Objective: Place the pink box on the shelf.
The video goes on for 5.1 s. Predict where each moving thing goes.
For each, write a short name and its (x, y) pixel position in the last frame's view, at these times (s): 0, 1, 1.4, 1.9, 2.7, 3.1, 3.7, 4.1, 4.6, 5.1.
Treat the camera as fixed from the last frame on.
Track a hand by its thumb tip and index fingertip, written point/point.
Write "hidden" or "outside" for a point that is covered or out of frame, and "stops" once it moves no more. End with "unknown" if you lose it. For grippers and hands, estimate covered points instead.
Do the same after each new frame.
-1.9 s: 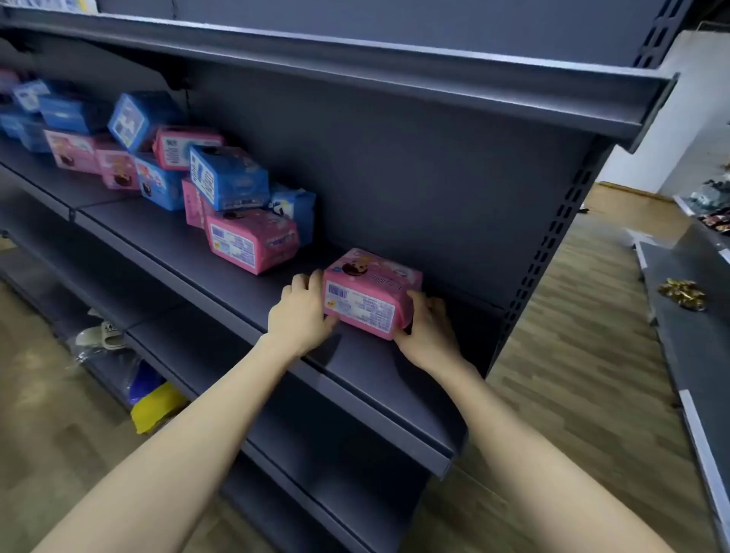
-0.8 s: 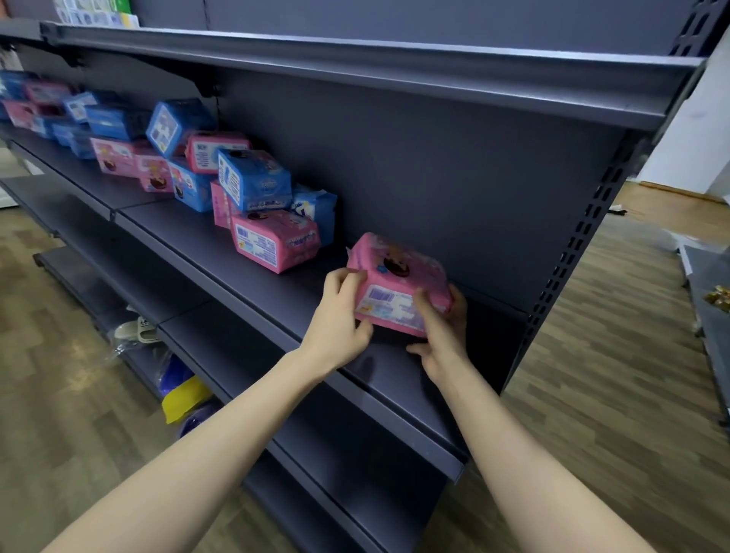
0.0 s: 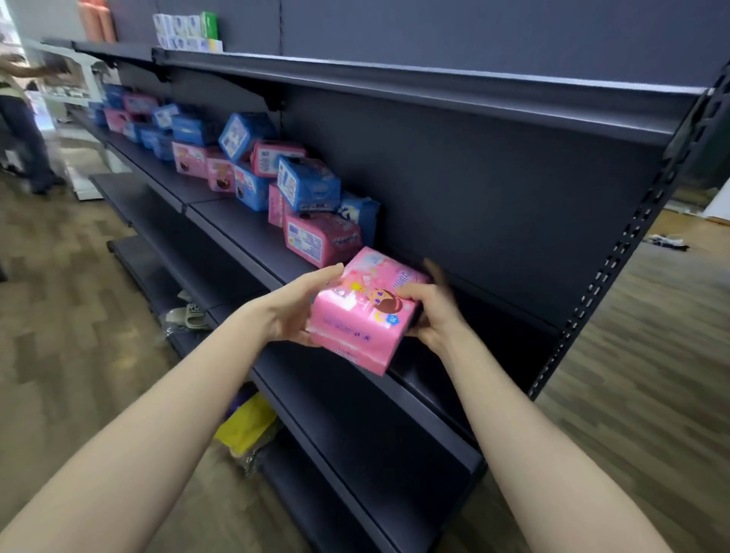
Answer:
pink sanitary pad pack: (365, 310) (96, 297) outside outside (1, 265) outside outside outside (18, 164) (19, 161)
left hand: (344, 274)/(351, 299) (65, 308)/(19, 301) outside outside outside outside outside outside (10, 160)/outside (11, 155)/outside
right hand: (394, 295)/(418, 258) (111, 311)/(139, 297) outside/(27, 313) outside/(17, 282) (22, 268)/(21, 235) outside outside outside (23, 156)/(28, 146) (23, 153)/(29, 145)

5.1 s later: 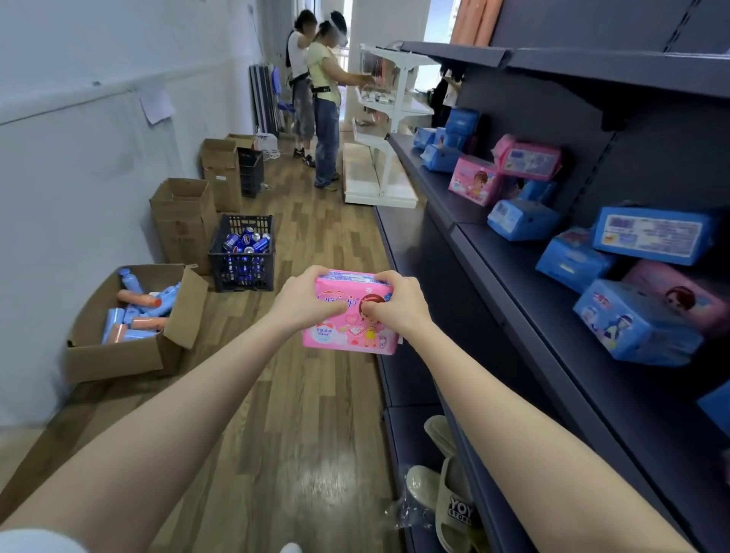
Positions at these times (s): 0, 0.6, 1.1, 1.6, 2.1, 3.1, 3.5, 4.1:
pink sanitary pad pack: (350, 312) (329, 263) (354, 253) (372, 217) (368, 208) (362, 171) (375, 154) (395, 142)
left hand: (343, 303)/(327, 269) (317, 241)/(308, 219) (348, 229)/(340, 212) (374, 199)/(363, 181) (371, 188)/(360, 172) (359, 152)/(353, 139) (372, 136)/(367, 123) (389, 126)/(385, 112)
right hand: (364, 304)/(374, 277) (331, 245)/(342, 229) (359, 232)/(367, 220) (382, 197)/(388, 183) (377, 184)/(383, 174) (363, 150)/(371, 142) (377, 134)/(384, 127) (392, 126)/(401, 120)

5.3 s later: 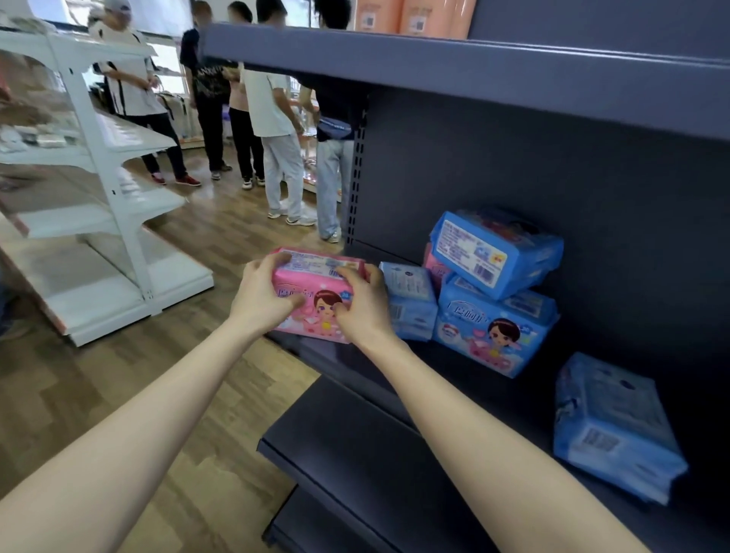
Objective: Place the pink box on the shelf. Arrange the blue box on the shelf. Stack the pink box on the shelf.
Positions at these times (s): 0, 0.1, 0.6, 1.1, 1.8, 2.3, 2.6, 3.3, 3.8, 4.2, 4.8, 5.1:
pink sanitary pad pack: (433, 265) (433, 265) (433, 265) (433, 265) (433, 265) (433, 265) (433, 265) (433, 265) (433, 265) (470, 292) (486, 300) (511, 282)
small blue sanitary pad pack: (408, 299) (408, 299) (408, 299) (409, 306) (415, 303) (500, 341) (571, 364) (673, 393) (649, 406) (620, 376) stops
blue pad pack with white label: (495, 251) (495, 251) (495, 251) (493, 246) (506, 243) (589, 268) (687, 295) outside outside outside stops
blue pad pack with cartoon girl: (494, 326) (494, 326) (494, 326) (498, 322) (495, 323) (579, 351) (662, 373) outside outside outside stops
light blue sanitary pad pack: (616, 425) (616, 425) (616, 425) (616, 425) (616, 425) (631, 435) (639, 450) outside outside outside stops
left hand: (303, 299)/(288, 254) (304, 296)/(293, 253) (358, 264)/(350, 229) (451, 293)/(430, 272) (457, 319)/(419, 287) (533, 350)/(512, 320) (603, 377)/(575, 339) (704, 411)/(649, 365) (615, 368)/(600, 347) (485, 310)/(463, 275) (483, 293)/(463, 245) (503, 286)/(485, 236)
right hand: (336, 301)/(336, 264) (337, 298)/(339, 261) (371, 281)/(373, 259) (462, 299)/(468, 250) (487, 310)/(484, 293) (546, 333)/(560, 326) (607, 359)/(616, 351) (713, 393)/(716, 376) (618, 347)/(608, 330) (516, 327)/(527, 298) (503, 300)/(531, 270) (526, 287)/(552, 248)

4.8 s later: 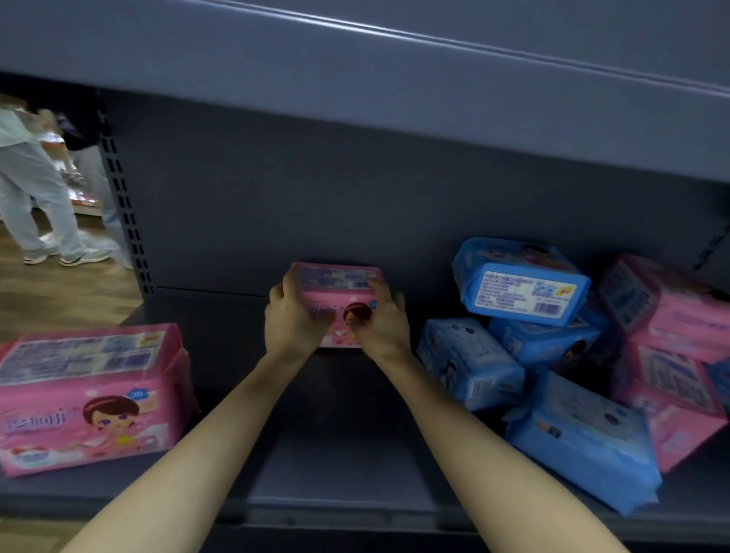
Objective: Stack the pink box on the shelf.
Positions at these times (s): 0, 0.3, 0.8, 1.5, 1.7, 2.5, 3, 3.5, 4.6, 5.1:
pink sanitary pad pack: (91, 397) (91, 397) (91, 397) (91, 397) (91, 397) (91, 397) (91, 397) (91, 397) (85, 396) (108, 391)
pink sanitary pad pack: (338, 303) (354, 281) (475, 275) (582, 328) (587, 337) (562, 339) (561, 351) stops
left hand: (332, 314)/(296, 266) (350, 304)/(316, 253) (474, 311)/(457, 250) (602, 356)/(587, 292) (604, 359)/(591, 298) (567, 362)/(552, 292) (392, 358)/(387, 319) (234, 466)/(219, 409) (58, 448)/outside (58, 431)/outside
right hand: (353, 315)/(370, 274) (371, 299)/(383, 252) (492, 323)/(508, 275) (635, 380)/(638, 327) (647, 391)/(644, 338) (599, 385)/(589, 332) (404, 366)/(393, 330) (273, 441)/(249, 391) (81, 427)/(82, 347) (97, 405)/(114, 345)

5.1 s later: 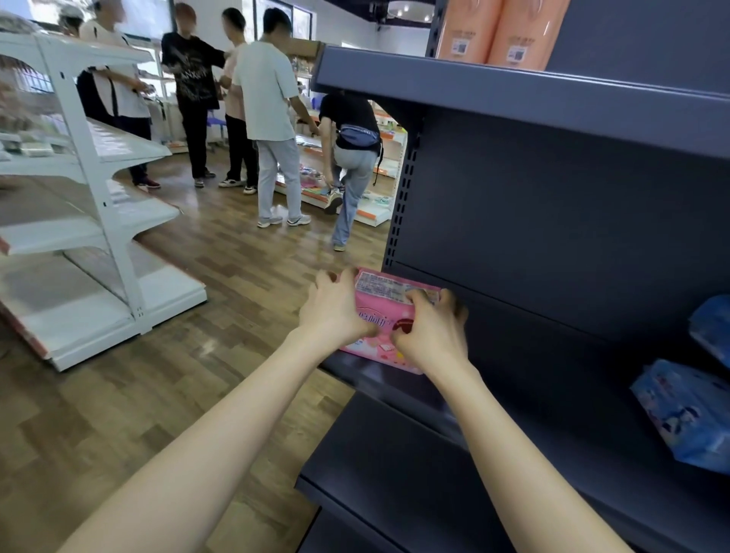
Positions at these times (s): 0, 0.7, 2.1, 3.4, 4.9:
pink sanitary pad pack: (388, 320) (389, 320) (454, 309) (496, 290) (494, 295)
left hand: (379, 332)/(355, 271) (380, 328)/(364, 282) (445, 314)/(448, 275) (488, 294)/(494, 263) (556, 350)/(565, 321)
right hand: (400, 325)/(409, 291) (400, 316)/(410, 290) (461, 315)/(469, 284) (501, 299)/(506, 268) (584, 364)/(600, 332)

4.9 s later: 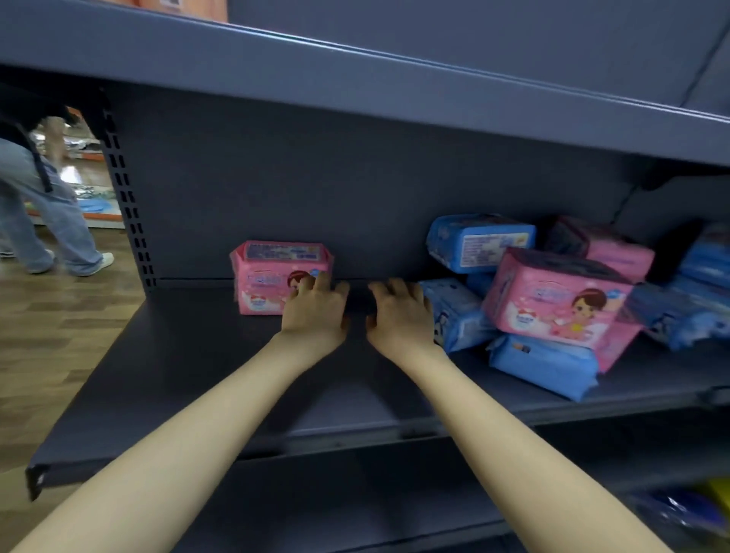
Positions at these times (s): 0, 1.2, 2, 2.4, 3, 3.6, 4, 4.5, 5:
pink sanitary pad pack: (557, 298) (554, 295) (537, 294) (537, 294) (530, 294) (529, 296) (510, 277) (395, 306) (325, 351)
left hand: (345, 313)/(344, 282) (540, 304)/(541, 253) (544, 301)/(528, 254) (552, 309)/(527, 252) (546, 305)/(524, 250) (550, 303)/(522, 247) (533, 291)/(506, 232) (414, 317)/(384, 260) (341, 367)/(302, 308)
right hand: (369, 315)/(372, 281) (598, 315)/(596, 281) (577, 310)/(576, 267) (574, 306)/(573, 263) (567, 296)/(569, 257) (552, 303)/(560, 259) (542, 282)/(543, 242) (420, 307)/(409, 262) (342, 353)/(332, 304)

